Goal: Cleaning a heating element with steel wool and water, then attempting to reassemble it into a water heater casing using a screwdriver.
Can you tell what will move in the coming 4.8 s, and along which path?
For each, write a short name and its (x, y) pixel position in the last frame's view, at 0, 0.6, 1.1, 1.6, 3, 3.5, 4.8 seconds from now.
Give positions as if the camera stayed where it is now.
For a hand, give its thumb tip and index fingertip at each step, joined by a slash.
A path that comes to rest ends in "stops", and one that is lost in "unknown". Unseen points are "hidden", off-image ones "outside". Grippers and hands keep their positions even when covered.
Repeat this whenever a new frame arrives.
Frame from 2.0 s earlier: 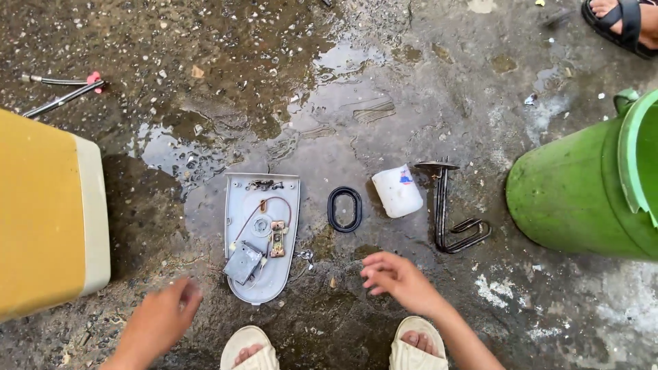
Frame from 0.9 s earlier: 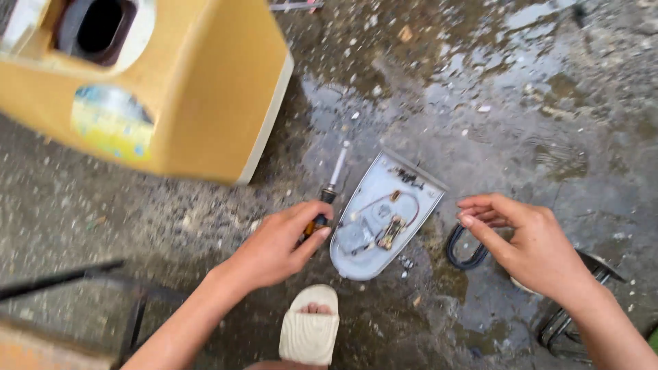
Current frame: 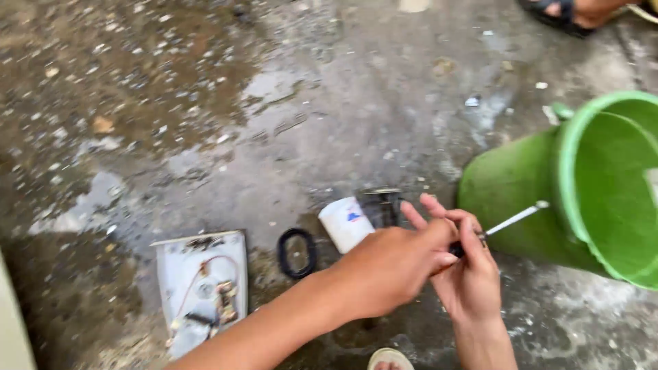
screwdriver with black and orange handle: (475, 238) hidden hidden (457, 132) (261, 274) (407, 241) outside
white plastic cup: (347, 224) (347, 224) (347, 224) (347, 224) (347, 224) (347, 224) (609, 196)
green bucket with broken rim: (571, 195) (571, 195) (571, 195) (571, 195) (571, 195) (571, 195) (606, 194)
yellow water heater casing: (12, 324) (12, 324) (12, 324) (12, 324) outside outside outside
left hand: (442, 265)/(446, 244) (288, 244)/(283, 200) (270, 246)/(267, 232) (127, 206)/(136, 204) outside unknown
right hand: (467, 225)/(447, 216) (572, 95)/(562, 99) unknown

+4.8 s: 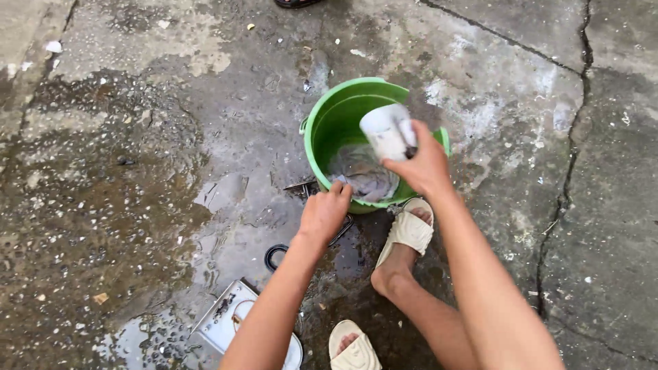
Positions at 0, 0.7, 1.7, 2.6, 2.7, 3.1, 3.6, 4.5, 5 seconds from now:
screwdriver with black and orange handle: (406, 146) (346, 170) (299, 262) outside outside outside outside outside outside
white plastic cup: (388, 133) (341, 168) (248, 247) outside outside outside outside outside outside
green bucket with broken rim: (370, 146) (375, 158) (363, 159) stops
left hand: (337, 199)/(343, 194) (342, 219)/(343, 206) (264, 355)/(182, 277) outside outside outside outside outside outside
right hand: (381, 166)/(409, 128) (351, 188)/(357, 161) (266, 303)/(261, 224) outside outside outside outside outside outside

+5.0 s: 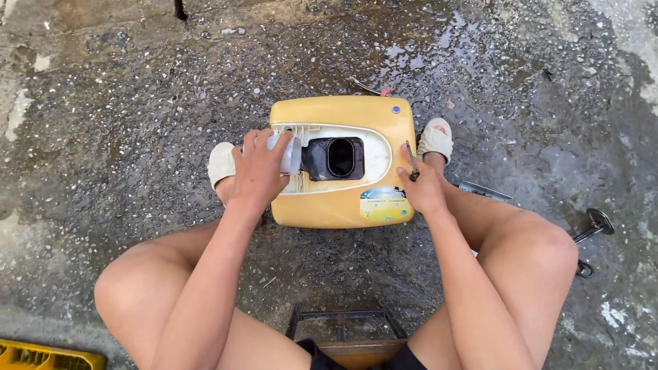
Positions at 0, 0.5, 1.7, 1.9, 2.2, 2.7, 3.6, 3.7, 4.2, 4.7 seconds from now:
screwdriver with black and orange handle: (413, 169) (415, 168) (427, 166) (456, 139) (553, 153) (498, 326) (378, 125) (352, 143) (300, 134) (308, 142)
white plastic cup: (285, 154) (286, 150) (354, 106) (400, 126) (517, 124) (498, 299) (516, 290) stops
left hand: (284, 178)/(288, 136) (286, 173)/(293, 133) (352, 129)/(383, 105) (407, 158)/(403, 95) (423, 156)/(437, 81) (344, 187)/(347, 153) (381, 142)/(365, 158) (359, 155)/(347, 167) (304, 146)/(298, 128) (308, 153)/(304, 134)
right hand: (400, 167)/(406, 154) (402, 169)/(409, 156) (414, 158)/(415, 146) (430, 131)/(434, 125) (535, 147)/(533, 151) (501, 308)/(496, 308) (410, 90)/(377, 101) (469, 53)/(453, 69) (359, 134)/(343, 127) (356, 139)/(341, 135)

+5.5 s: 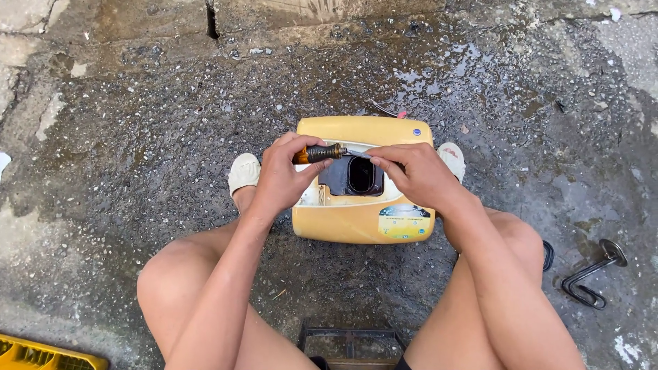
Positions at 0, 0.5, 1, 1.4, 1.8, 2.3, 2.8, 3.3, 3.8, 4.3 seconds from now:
screwdriver with black and orange handle: (329, 153) (331, 160) (335, 163) (340, 133) (408, 181) (389, 210) (387, 193) (390, 187) (387, 195) (391, 185)
left hand: (327, 163)/(325, 146) (320, 168)/(323, 152) (326, 177)/(329, 159) (345, 170)/(341, 153) (359, 203)/(357, 172) (375, 200)/(363, 185) (374, 192)/(362, 182) (366, 193)/(354, 171) stops
right hand: (381, 156)/(367, 153) (378, 165)/(364, 162) (374, 168)/(372, 176) (373, 150)/(370, 137) (397, 189)/(405, 182) (392, 220)/(394, 203) (393, 202)/(395, 193) (393, 205)/(393, 192) (391, 208)/(393, 192) (392, 200)/(393, 185)

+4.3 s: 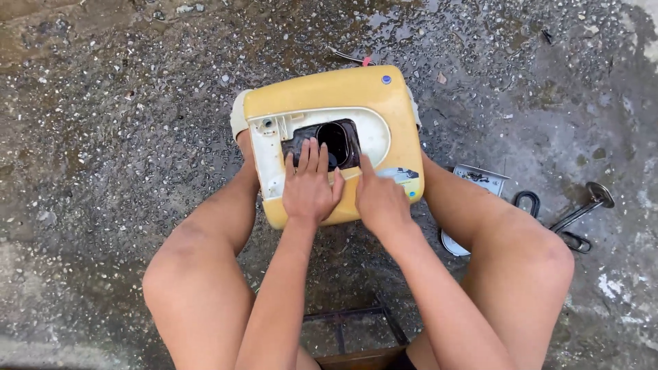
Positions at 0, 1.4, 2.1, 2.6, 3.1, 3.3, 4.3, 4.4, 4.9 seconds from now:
screwdriver with black and orange handle: (362, 156) (361, 155) (357, 140) (358, 145) (352, 131) (352, 136) (356, 163) (354, 149) (355, 151)
right hand: (363, 174)/(364, 155) (365, 174)/(367, 158) (372, 163)/(368, 147) (364, 160)/(364, 142) (360, 160)/(360, 143) (356, 158)/(356, 141) (359, 177)/(361, 157) (360, 172)/(361, 154) (364, 174)/(364, 155)

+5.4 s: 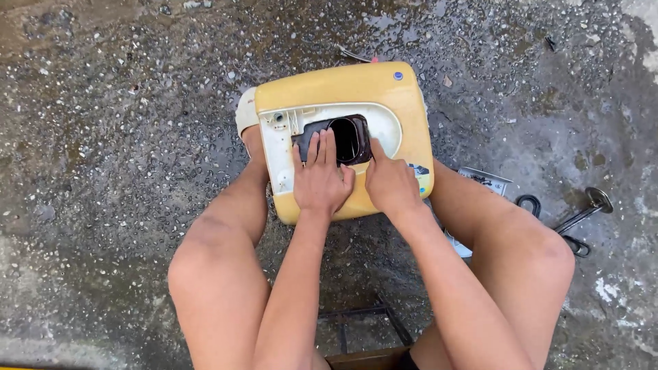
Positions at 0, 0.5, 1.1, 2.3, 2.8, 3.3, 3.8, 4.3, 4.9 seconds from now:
screwdriver with black and orange handle: (371, 142) (374, 159) (380, 172) (357, 165) (376, 155) (378, 148) (378, 144) (376, 151) (372, 151)
yellow water heater casing: (343, 142) (343, 141) (342, 141) (345, 135) (344, 136) (346, 136) (344, 127) (345, 132) (343, 132)
right hand: (378, 167)/(376, 149) (378, 173)/(376, 155) (383, 174)/(377, 159) (371, 171)/(362, 159) (385, 161)/(379, 150) (383, 157)/(376, 143) (381, 162)/(376, 149) (384, 164)/(378, 151) (377, 171)/(374, 154)

